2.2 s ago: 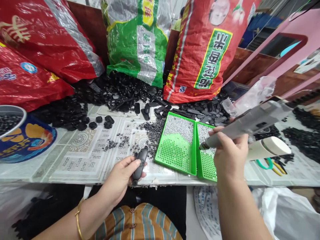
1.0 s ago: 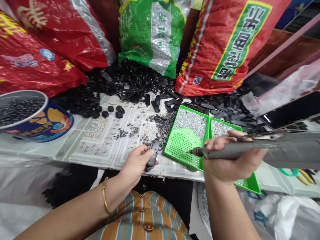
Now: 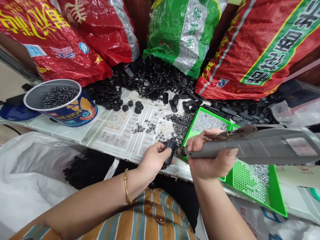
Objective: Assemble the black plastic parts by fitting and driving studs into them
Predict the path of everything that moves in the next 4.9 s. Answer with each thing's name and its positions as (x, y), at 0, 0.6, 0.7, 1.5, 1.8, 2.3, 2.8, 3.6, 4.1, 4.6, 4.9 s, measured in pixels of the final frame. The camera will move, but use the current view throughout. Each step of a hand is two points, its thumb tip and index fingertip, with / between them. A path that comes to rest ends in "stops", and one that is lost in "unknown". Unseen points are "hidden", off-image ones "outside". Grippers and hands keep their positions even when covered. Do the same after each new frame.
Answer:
grey electric screwdriver: (253, 147) (241, 151) (242, 153) outside (299, 167) (286, 163) (284, 164) (246, 152) (250, 163) (247, 138) (253, 140)
oblong black plastic assembly: (170, 151) (169, 149) (169, 148) (170, 156) (170, 163) (170, 165) (170, 164) (169, 164) (169, 161) (188, 148) (190, 148)
left hand: (173, 148)/(168, 153) (173, 150)/(168, 154) (172, 150)/(168, 154) (173, 151)/(167, 152) (176, 158)/(173, 152) (177, 157)/(172, 155) (175, 158)/(172, 153) (175, 156)/(172, 153) (176, 154)/(172, 152) (185, 151)/(178, 138) (184, 160)/(182, 158)
right hand: (235, 147)/(211, 135) (208, 154)/(195, 148) (206, 154)/(193, 146) (290, 177)/(262, 155) (273, 164)/(249, 147) (262, 160)/(242, 146) (295, 170)/(244, 143) (232, 155)/(205, 147) (257, 162)/(226, 140) (199, 140)/(208, 131) (206, 139)/(214, 136)

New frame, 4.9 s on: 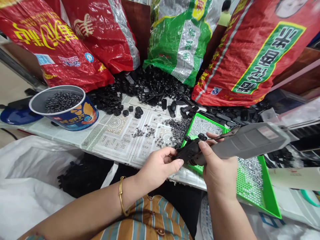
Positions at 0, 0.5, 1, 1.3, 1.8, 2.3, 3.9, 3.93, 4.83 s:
grey electric screwdriver: (242, 143) (316, 176) (290, 170) (316, 177) (268, 163) (248, 161) hidden hidden hidden
oblong black plastic assembly: (188, 151) (184, 151) (181, 151) (182, 152) (178, 157) (177, 159) (175, 158) (171, 155) (141, 110)
left hand: (182, 163)/(181, 161) (179, 159)/(176, 161) (176, 158)/(173, 160) (176, 157)/(173, 159) (178, 162)/(177, 164) (177, 163)/(176, 164) (167, 172)/(168, 164) (162, 170)/(165, 162) (143, 109)/(142, 109)
right hand: (202, 142)/(209, 140) (292, 175)/(262, 156) (268, 167)/(248, 154) (294, 174)/(262, 156) (315, 168)/(250, 145) (273, 171)/(224, 154) unknown

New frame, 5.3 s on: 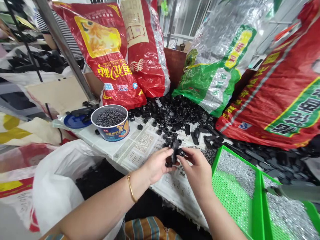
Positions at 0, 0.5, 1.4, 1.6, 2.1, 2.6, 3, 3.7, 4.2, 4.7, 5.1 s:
grey electric screwdriver: (300, 191) (300, 191) (300, 191) (300, 191) (300, 191) (300, 191) (300, 191) outside hidden hidden outside
oblong black plastic assembly: (174, 152) (176, 163) (178, 167) (179, 166) (177, 165) (176, 170) (177, 172) (195, 189) (206, 200) (207, 203) (214, 205)
round black plastic cap: (181, 153) (181, 165) (184, 169) (184, 171) (182, 170) (182, 171) (184, 173) (196, 188) (207, 198) (208, 200) (216, 204)
left hand: (173, 151)/(176, 151) (176, 165)/(179, 162) (180, 172)/(184, 165) (180, 172)/(184, 164) (178, 173)/(181, 169) (176, 168)/(179, 170) (178, 168)/(182, 170) (197, 184)/(195, 187) (208, 195)/(206, 200) (211, 198)/(206, 202) (218, 200)/(213, 204)
right hand: (181, 156)/(182, 150) (186, 173)/(183, 164) (184, 175)/(186, 168) (183, 175)/(187, 169) (184, 175)/(185, 166) (181, 176)/(181, 167) (179, 174)/(186, 175) (311, 188)/outside outside outside outside

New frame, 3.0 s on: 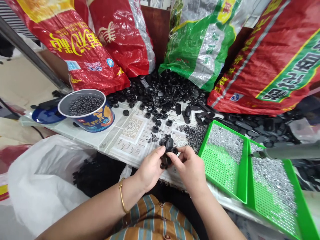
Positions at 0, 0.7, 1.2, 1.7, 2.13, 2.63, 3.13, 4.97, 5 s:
grey electric screwdriver: (293, 152) outside outside outside outside outside outside hidden hidden
oblong black plastic assembly: (167, 152) (185, 165) (196, 173) (197, 175) (204, 176) (205, 175) (205, 174) hidden hidden
round black plastic cap: (174, 152) (187, 163) (197, 171) (199, 173) (206, 174) (211, 176) (211, 176) hidden hidden
left hand: (166, 148)/(171, 150) (186, 161)/(186, 163) (198, 168)/(197, 172) (201, 170)/(197, 174) (207, 172)/(203, 175) (208, 172)/(204, 178) (211, 173)/(206, 178) (150, 134)/(152, 132) (158, 129)/(160, 126)
right hand: (169, 153)/(177, 153) (297, 147)/outside outside outside outside unknown

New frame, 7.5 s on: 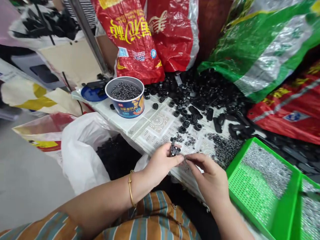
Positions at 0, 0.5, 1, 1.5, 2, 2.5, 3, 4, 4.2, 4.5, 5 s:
narrow black plastic bar with sockets: (174, 151) (180, 156) (187, 164) (182, 159) (184, 165) (183, 168) (185, 168) (178, 158) (176, 156) (175, 156) (182, 149)
left hand: (186, 157)/(182, 149) (190, 163)/(187, 152) (188, 168)/(185, 156) (184, 154)/(181, 152) (185, 160)/(184, 157) (186, 160)/(186, 157) (188, 161)/(187, 162) (182, 151)/(180, 152) (179, 149)/(178, 151) (180, 151)/(177, 152) (188, 147)/(184, 147)
right hand: (189, 161)/(187, 159) (192, 167)/(193, 162) (192, 158)/(192, 157) (190, 165)/(190, 163) (189, 156)/(188, 156) (189, 155)/(190, 158) (191, 159)/(192, 163) (200, 146)/(197, 150) (210, 136)/(207, 136) (210, 141)/(208, 140) (211, 153)/(207, 151)

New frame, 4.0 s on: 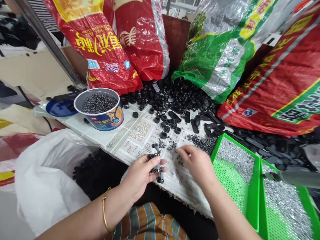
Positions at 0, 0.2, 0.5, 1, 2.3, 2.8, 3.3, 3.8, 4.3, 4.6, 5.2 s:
narrow black plastic bar with sockets: (158, 166) (156, 164) (156, 164) (161, 156) (162, 158) (163, 160) (162, 158) (164, 159) (173, 166) (183, 170) (199, 179)
left hand: (161, 158)/(160, 159) (158, 157)/(158, 159) (160, 158)/(158, 160) (166, 153)/(163, 153) (169, 163)/(166, 161) (166, 159)/(165, 154) (168, 164)/(169, 158) (168, 164)/(168, 160) (170, 166)/(175, 165) (180, 172)/(185, 172) (177, 115)/(180, 117)
right hand: (178, 150)/(177, 153) (187, 138)/(186, 138) (188, 143)/(187, 142) (188, 154)/(186, 153) (171, 162)/(171, 166) (169, 163)/(172, 172) (169, 160)/(173, 170) (169, 163)/(172, 169) (178, 156)/(171, 151) (183, 158)/(181, 156) (198, 168)/(196, 170)

